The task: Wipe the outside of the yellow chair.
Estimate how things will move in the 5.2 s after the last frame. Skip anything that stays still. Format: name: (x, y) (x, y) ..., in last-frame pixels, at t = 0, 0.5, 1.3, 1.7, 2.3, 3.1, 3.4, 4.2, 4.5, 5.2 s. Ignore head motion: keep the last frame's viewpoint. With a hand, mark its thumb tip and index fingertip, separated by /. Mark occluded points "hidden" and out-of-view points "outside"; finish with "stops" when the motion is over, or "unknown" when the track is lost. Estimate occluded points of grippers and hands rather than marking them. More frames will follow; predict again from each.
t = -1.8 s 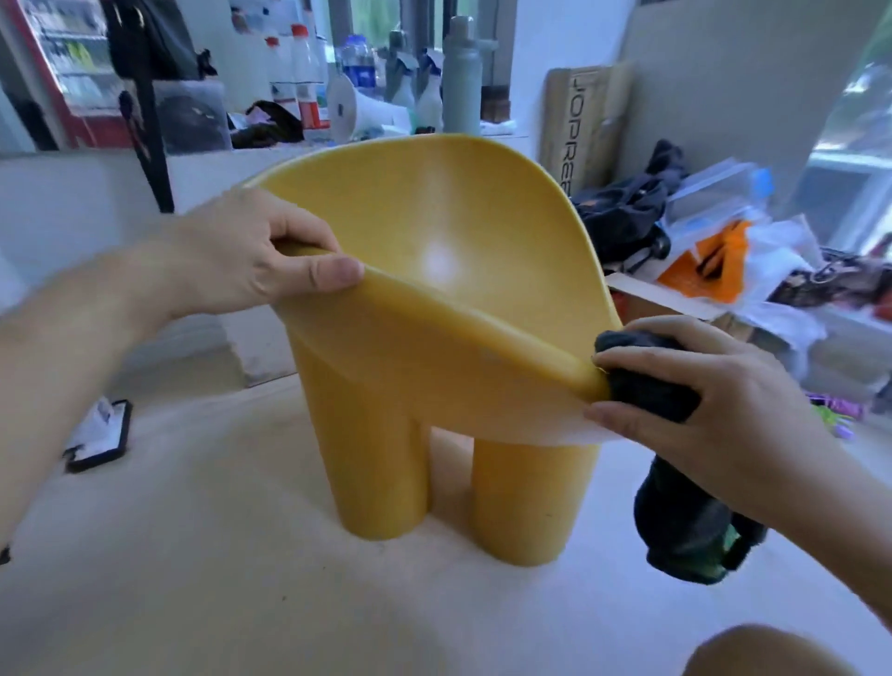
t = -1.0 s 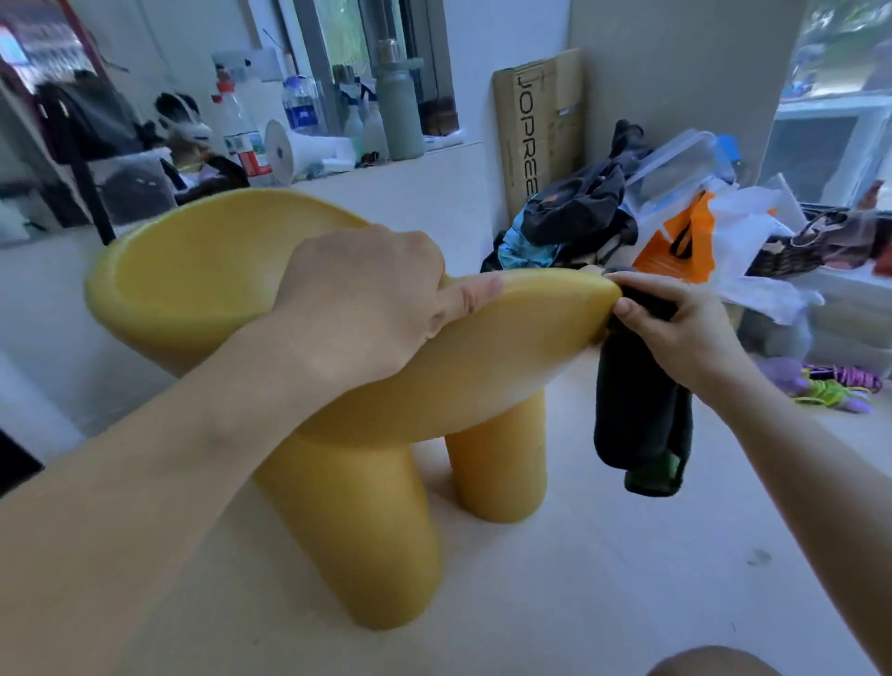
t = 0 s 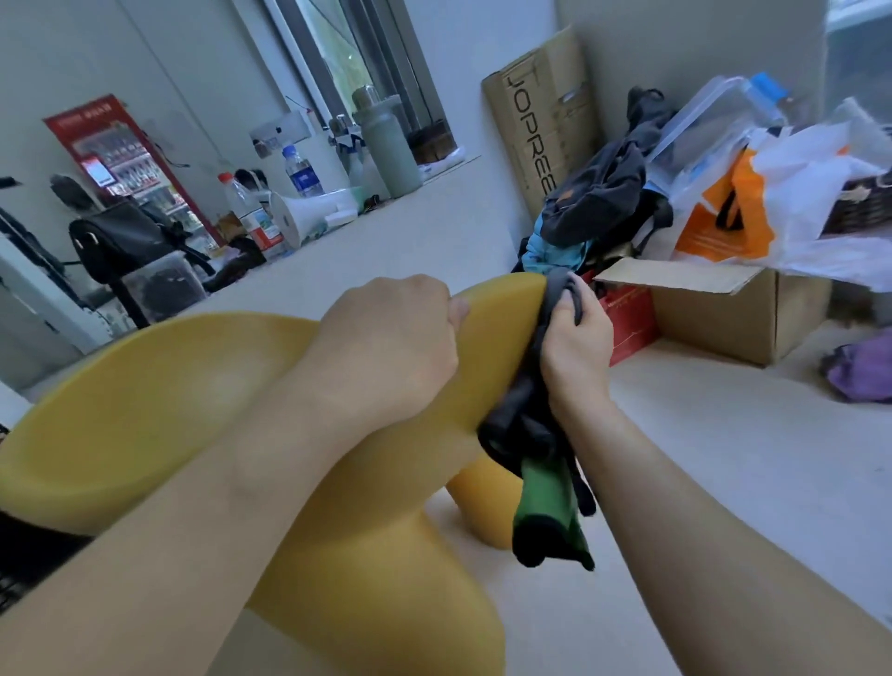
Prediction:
yellow plastic chair: (314, 481) (301, 486) (371, 453) (407, 448) (390, 457) (385, 475) (369, 461) (397, 438) (392, 426) (394, 450)
gray and green cleaning cloth: (537, 425) (534, 429) (529, 423) (535, 389) (531, 402) (515, 391) (508, 455) (559, 363) (547, 357) (549, 402)
left hand: (461, 292)/(441, 323) (454, 311)/(430, 348) (546, 297)/(546, 270) (548, 291)/(548, 273) (551, 274)/(542, 254) (531, 256)/(524, 282) (508, 295)/(528, 237) (483, 259)/(509, 282) (501, 254)/(503, 280) (515, 254)/(498, 265)
right hand: (564, 292)/(565, 266) (567, 302)/(572, 279) (554, 323)/(564, 296) (559, 336)/(569, 304) (567, 322)/(572, 298) (519, 309)/(543, 257) (536, 401)/(548, 367) (494, 272)/(502, 225) (493, 314)/(520, 266) (572, 318)/(576, 300)

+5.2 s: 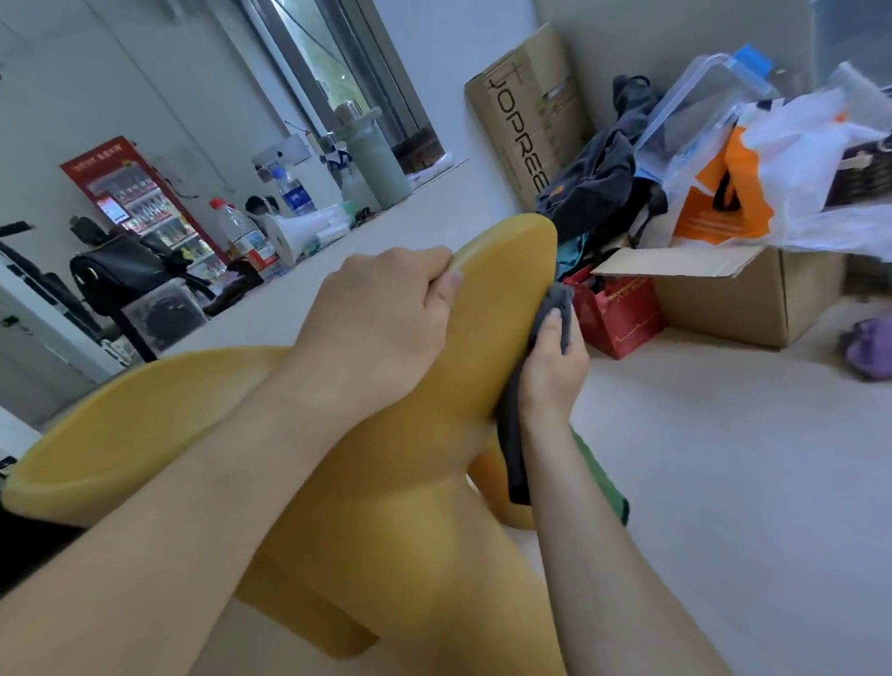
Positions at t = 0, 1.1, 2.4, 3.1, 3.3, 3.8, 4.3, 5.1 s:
yellow plastic chair: (348, 467) (342, 472) (308, 485) (291, 526) (278, 533) (259, 548) (256, 543) (251, 540)
gray and green cleaning cloth: (534, 404) (546, 468) (497, 352) (482, 364) (454, 353) (465, 402) (471, 444) (440, 409)
left hand: (460, 253)/(451, 266) (427, 272)/(441, 270) (407, 268)/(429, 276) (402, 274)/(428, 277) (390, 289)/(411, 294) (376, 301)/(399, 300) (346, 319)/(361, 334) (322, 338)/(357, 308)
right hand: (549, 315)/(555, 296) (468, 343)/(496, 290) (451, 271)/(452, 227) (476, 288)/(482, 256) (437, 266)/(439, 220) (470, 282)/(478, 252) (474, 347)/(489, 315) (431, 308)/(445, 257)

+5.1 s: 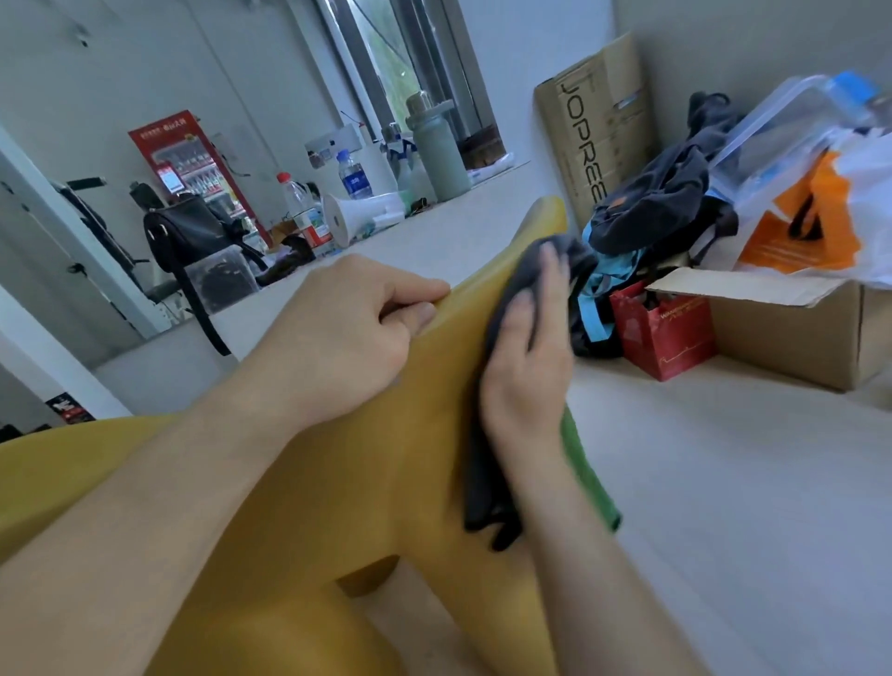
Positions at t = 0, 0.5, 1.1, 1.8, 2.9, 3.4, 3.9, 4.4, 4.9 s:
yellow plastic chair: (341, 488) (339, 468) (395, 431) (408, 459) (314, 509) (339, 495) (335, 495) (329, 520) (332, 515)
gray and green cleaning cloth: (523, 390) (533, 380) (520, 422) (528, 450) (500, 415) (496, 401) (442, 459) (438, 537) (542, 467)
left hand: (429, 299)/(464, 274) (408, 320)/(428, 328) (486, 269)/(469, 306) (482, 261)/(485, 281) (403, 332)/(409, 358) (436, 293)/(465, 318) (408, 340)/(449, 338) (378, 332)/(406, 337) (379, 349)/(430, 332)
right hand: (530, 286)/(546, 238) (535, 249)/(560, 208) (471, 319)/(514, 262) (567, 318)/(554, 310) (457, 305)/(472, 253) (474, 286)/(494, 237) (397, 350)/(381, 296) (485, 409)/(515, 364) (497, 370)/(522, 321)

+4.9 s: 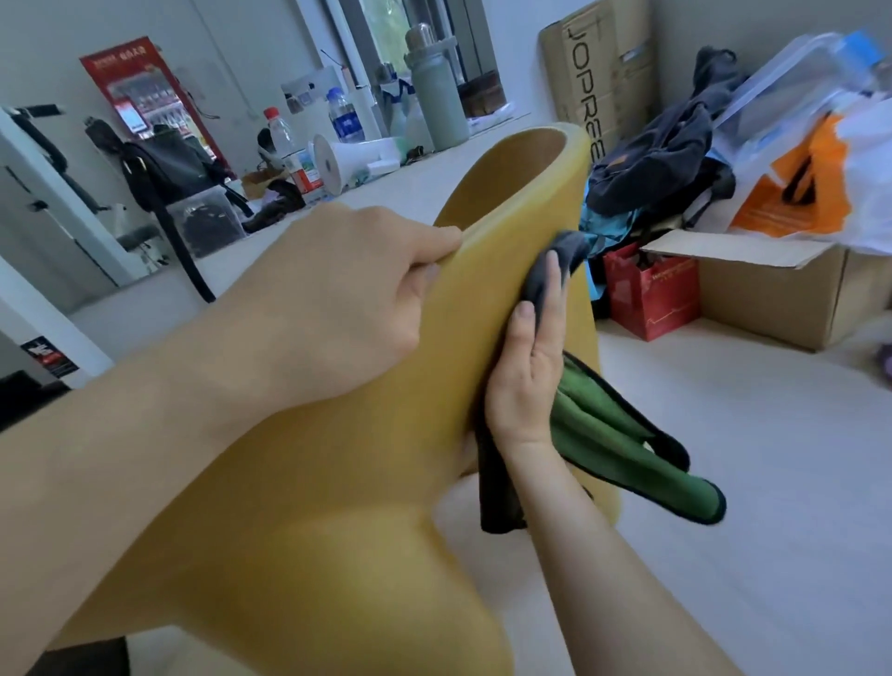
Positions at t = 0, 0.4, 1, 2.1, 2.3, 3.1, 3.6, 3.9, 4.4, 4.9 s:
yellow plastic chair: (383, 425) (382, 401) (429, 396) (418, 383) (415, 390) (495, 339) (495, 387) (422, 415) (390, 431) (421, 442)
gray and green cleaning cloth: (564, 397) (520, 375) (531, 397) (565, 384) (540, 344) (572, 406) (594, 447) (559, 388) (505, 475) (495, 462)
left hand: (436, 261)/(477, 253) (486, 228)/(525, 206) (505, 250)/(519, 194) (523, 227)/(539, 229) (513, 228)/(534, 214) (528, 247)/(554, 191) (564, 243)/(545, 236) (502, 257)/(499, 292) (490, 265)/(523, 265) (354, 403)/(285, 471)
right hand: (525, 304)/(550, 258) (492, 282)/(515, 215) (574, 268)/(593, 231) (522, 299)/(549, 228) (579, 191)/(577, 147) unknown

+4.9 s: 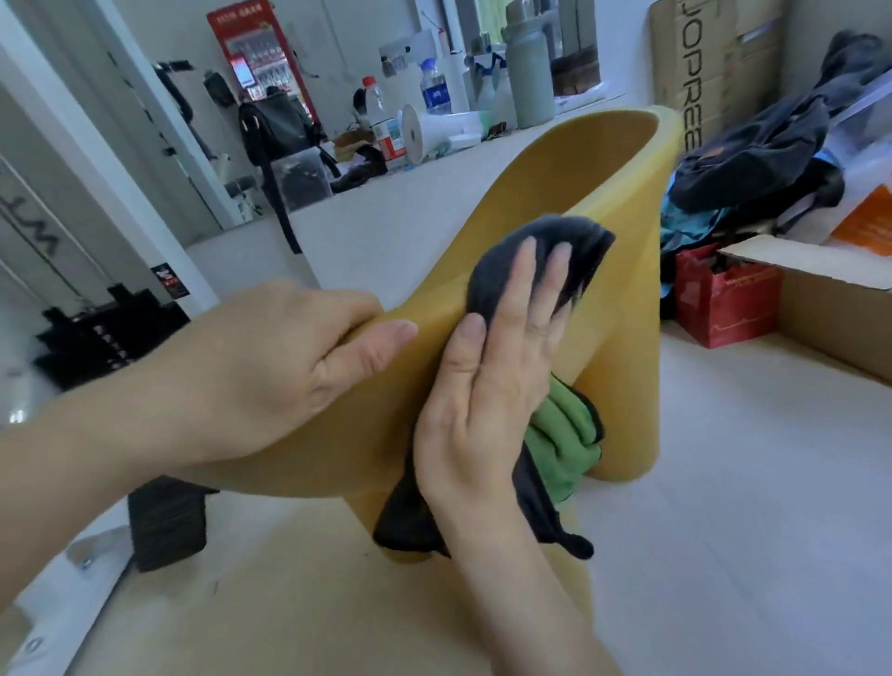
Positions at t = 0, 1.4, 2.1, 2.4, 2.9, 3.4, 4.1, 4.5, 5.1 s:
yellow plastic chair: (453, 362) (469, 371) (341, 398) (329, 384) (369, 430) (429, 407) (409, 436) (416, 455) (456, 461)
gray and green cleaning cloth: (509, 397) (614, 425) (491, 486) (481, 415) (523, 477) (576, 483) (532, 488) (550, 520) (587, 436)
left hand: (412, 321)/(357, 370) (620, 244)/(621, 240) (518, 303)/(466, 339) (487, 306)/(428, 330) (509, 311)/(486, 325) (525, 306)/(517, 294) (521, 287)/(539, 264) (502, 307)/(538, 247) (579, 286)/(589, 212)
right hand: (485, 312)/(539, 249) (626, 291)/(656, 241) (533, 382)/(580, 317) (541, 256)/(534, 186) (548, 376)/(600, 309) (595, 355)/(625, 307) (573, 348)/(616, 285) (541, 433)/(583, 385) (603, 291)/(615, 235)

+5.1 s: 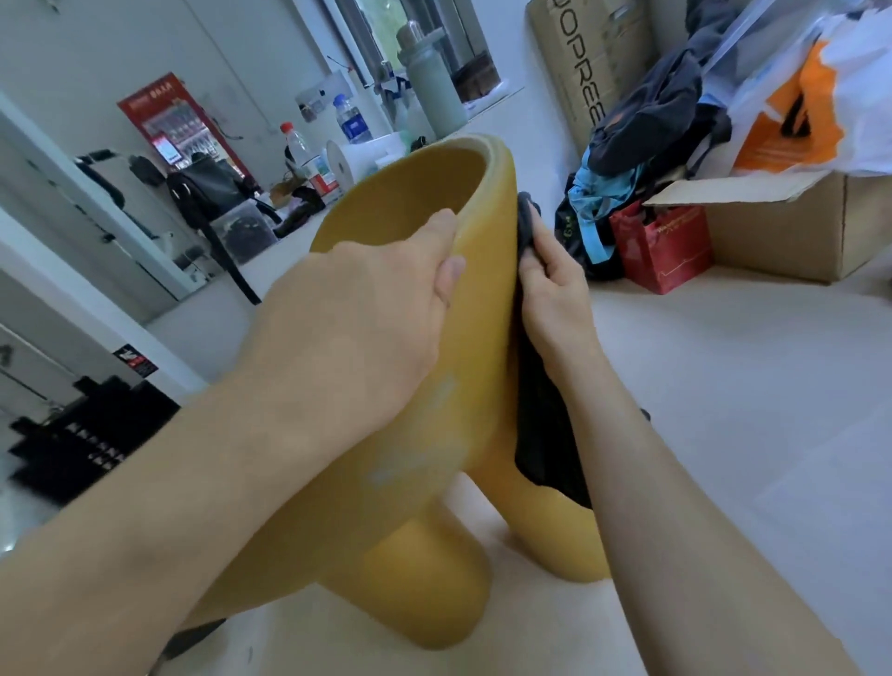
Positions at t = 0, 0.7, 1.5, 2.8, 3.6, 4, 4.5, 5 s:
yellow plastic chair: (397, 397) (381, 401) (384, 406) (384, 406) (343, 389) (351, 401) (354, 433) (359, 440)
gray and green cleaning cloth: (546, 383) (504, 347) (526, 351) (621, 385) (497, 385) (415, 308) (356, 284) (456, 272)
left hand: (464, 232)/(467, 176) (415, 230)/(437, 229) outside (549, 300)/(548, 270) (422, 294)/(440, 272) (356, 286)/(390, 294) (336, 292)/(372, 288) (387, 258)/(426, 277)
right hand: (523, 251)/(521, 201) (447, 255)/(456, 209) (535, 323)/(507, 293) (607, 330)/(607, 295) (477, 273)/(513, 223) (347, 315)/(368, 219) (300, 261)/(355, 164) (406, 277)/(456, 208)

